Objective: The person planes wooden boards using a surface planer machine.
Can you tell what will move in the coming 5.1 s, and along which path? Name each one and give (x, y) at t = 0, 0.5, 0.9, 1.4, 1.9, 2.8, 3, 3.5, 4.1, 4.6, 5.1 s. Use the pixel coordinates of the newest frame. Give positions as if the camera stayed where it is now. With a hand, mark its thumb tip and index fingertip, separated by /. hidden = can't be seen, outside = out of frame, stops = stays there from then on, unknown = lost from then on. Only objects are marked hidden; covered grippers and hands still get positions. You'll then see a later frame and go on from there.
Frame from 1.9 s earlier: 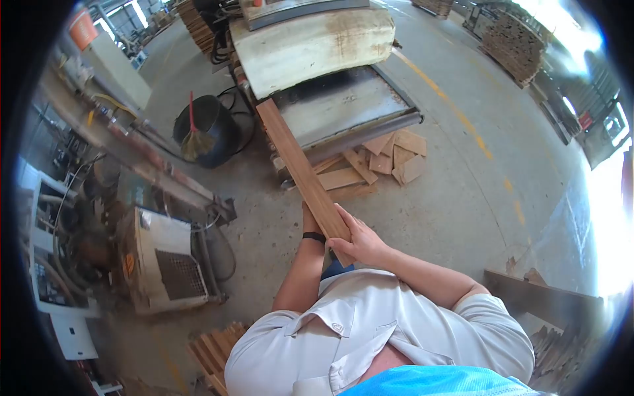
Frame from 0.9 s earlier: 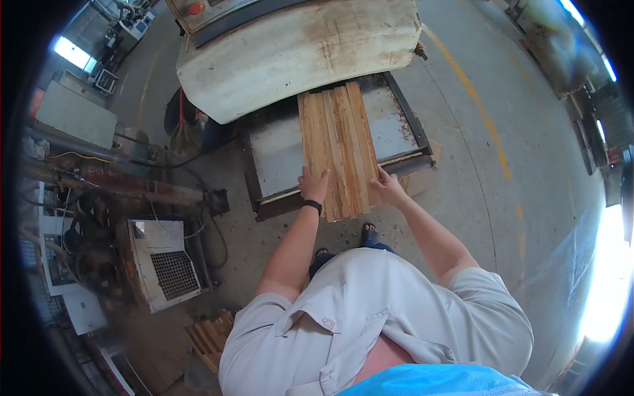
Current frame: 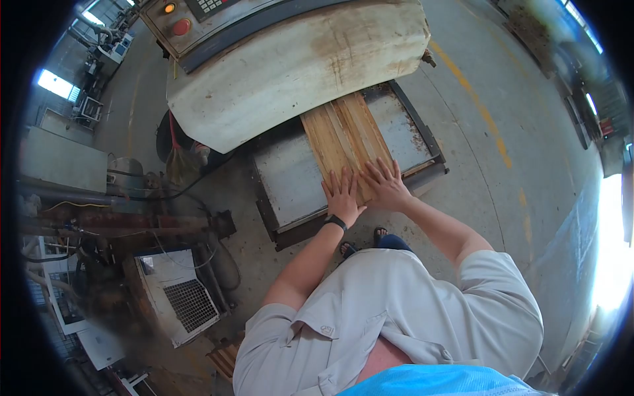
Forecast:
bundle of wooden boards: (347, 142) (338, 122) (339, 113) (338, 116) (334, 116) hidden hidden hidden hidden hidden hidden
left hand: (365, 207)/(355, 174) (353, 175)/(343, 143) unknown
right hand: (369, 207)/(366, 174) (356, 172)/(350, 140) (351, 152)/(346, 125) (344, 139)/(338, 110) (326, 179)/(317, 162) (340, 273)/(339, 270) (300, 304)/(299, 298) (251, 379)/(248, 377) outside outside outside

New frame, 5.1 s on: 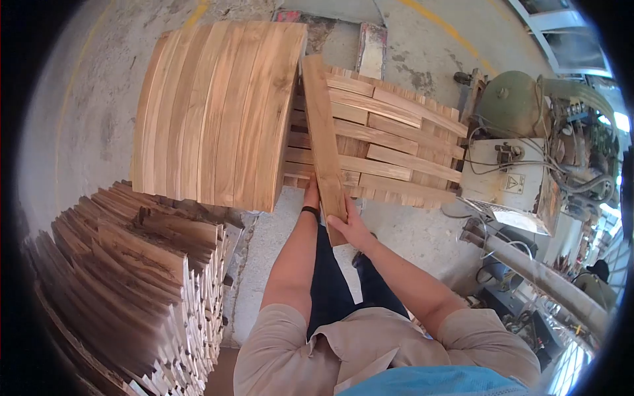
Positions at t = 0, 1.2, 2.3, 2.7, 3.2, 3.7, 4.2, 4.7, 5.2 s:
bundle of wooden boards: (324, 147) (455, 330) outside outside outside outside outside stops
left hand: (310, 174)/(322, 178) (400, 279)/(400, 289) (439, 387)/(428, 388) (450, 382)/(441, 383) (442, 379)/(449, 369) (440, 381)/(446, 371) (450, 381)/(453, 377) (456, 369)/(456, 364) (438, 368)/(438, 362)
right hand: (327, 221)/(343, 191) (403, 362)/(429, 332) outside outside outside/(427, 393) (427, 392)/(433, 392) (437, 387)/(444, 388) unknown

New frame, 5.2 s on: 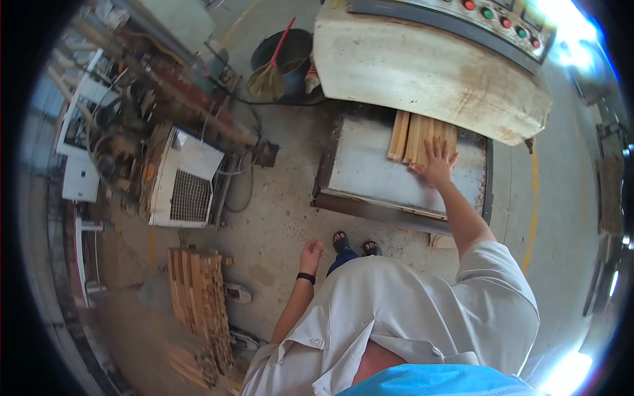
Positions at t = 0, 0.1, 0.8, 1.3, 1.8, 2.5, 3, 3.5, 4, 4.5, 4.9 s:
bundle of wooden boards: (422, 140) (420, 140) (398, 188) hidden hidden hidden hidden hidden hidden hidden hidden
bundle of wooden boards: hidden hidden hidden hidden hidden (178, 347) (177, 346) (188, 336) (181, 343) (171, 336) (174, 321)
left hand: (319, 243)/(317, 240) (317, 262)/(315, 258) (311, 343)/(316, 344) (291, 358)/(295, 358) (266, 355)/(267, 354) (215, 351)/(214, 346) (212, 350)/(207, 343) (222, 333)/(223, 328) (203, 336)/(204, 331) (197, 331)/(200, 326) (198, 307)/(205, 304)
right hand: (413, 167)/(427, 140) (415, 163)/(427, 137) (299, 227)/(295, 214) (287, 283)/(287, 273) (214, 299)/(214, 293) (195, 353)/(190, 347) (190, 357)/(186, 347) (197, 347)/(195, 336) (194, 350)/(189, 340) (184, 351)/(181, 337) (189, 351)/(186, 333)

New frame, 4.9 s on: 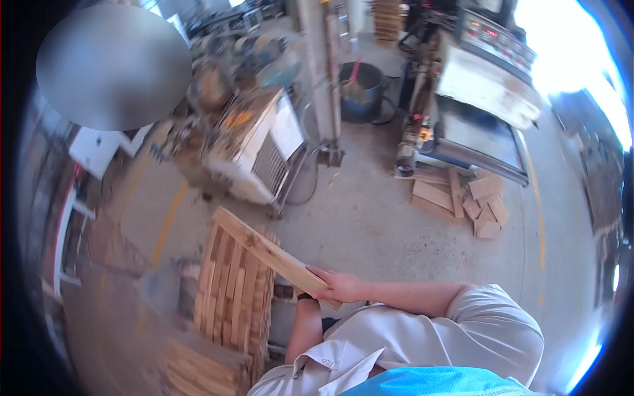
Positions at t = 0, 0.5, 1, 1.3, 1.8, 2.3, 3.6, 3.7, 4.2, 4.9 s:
bundle of wooden boards: (275, 257) (421, 172) (480, 115) (492, 120) (501, 124) (500, 125) (501, 108) (501, 108) (499, 106) (492, 114)
left hand: (294, 259)/(307, 254) (399, 193)/(411, 195) (453, 149)/(462, 156) (464, 142)/(469, 151) (479, 139)/(467, 135) (480, 147)/(474, 139) (477, 131)/(471, 128) (474, 131)/(468, 129) (466, 143)/(460, 144) (449, 176)/(440, 177)
right hand: (314, 296)/(310, 265) (432, 223)/(440, 198) (479, 143)/(486, 130) (490, 139)/(495, 133) (505, 150)/(506, 146) (501, 156)/(507, 156) (490, 135)/(491, 124) (489, 133)/(491, 122) (485, 130)/(484, 117) (472, 131)/(471, 117)

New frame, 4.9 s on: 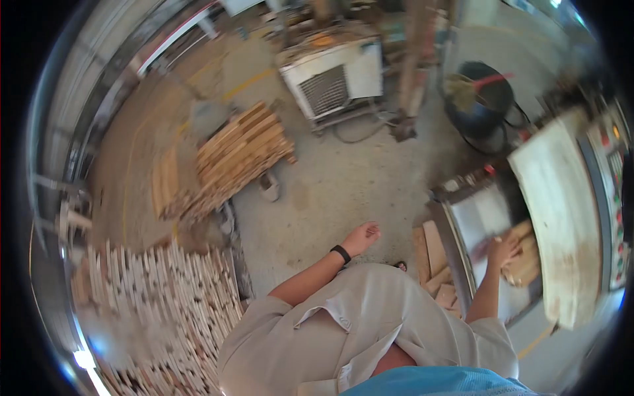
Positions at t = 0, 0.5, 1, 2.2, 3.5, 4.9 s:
bundle of wooden boards: (521, 253) (504, 252) hidden hidden hidden hidden
bundle of wooden boards: hidden hidden hidden (182, 169) (181, 165) (255, 172)
left hand: (377, 233)/(376, 223) (272, 222)/(271, 216) (227, 206)/(227, 205) (188, 199)/(192, 193) unknown
right hand: (493, 239)/(510, 227) (360, 230)/(364, 217) (341, 206)/(345, 200) (177, 187)/(182, 181) (180, 176)/(187, 167) (228, 212)/(256, 203)

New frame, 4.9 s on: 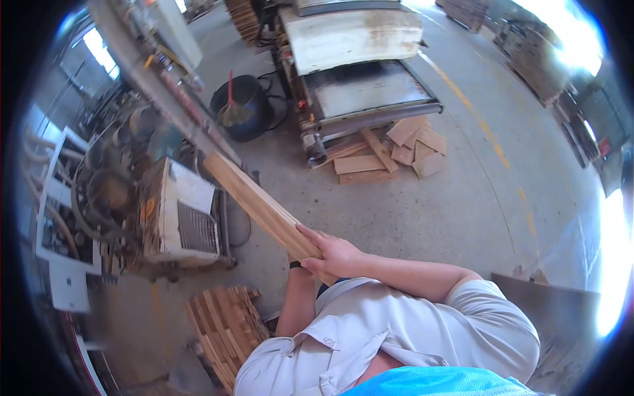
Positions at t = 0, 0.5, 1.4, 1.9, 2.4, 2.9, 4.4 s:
bundle of wooden boards: (267, 213) (336, 106) (374, 92) (376, 87) (369, 78) (370, 74) hidden
right hand: (306, 265)/(301, 224) (345, 124)/(354, 104) (399, 104)/(402, 100) unknown

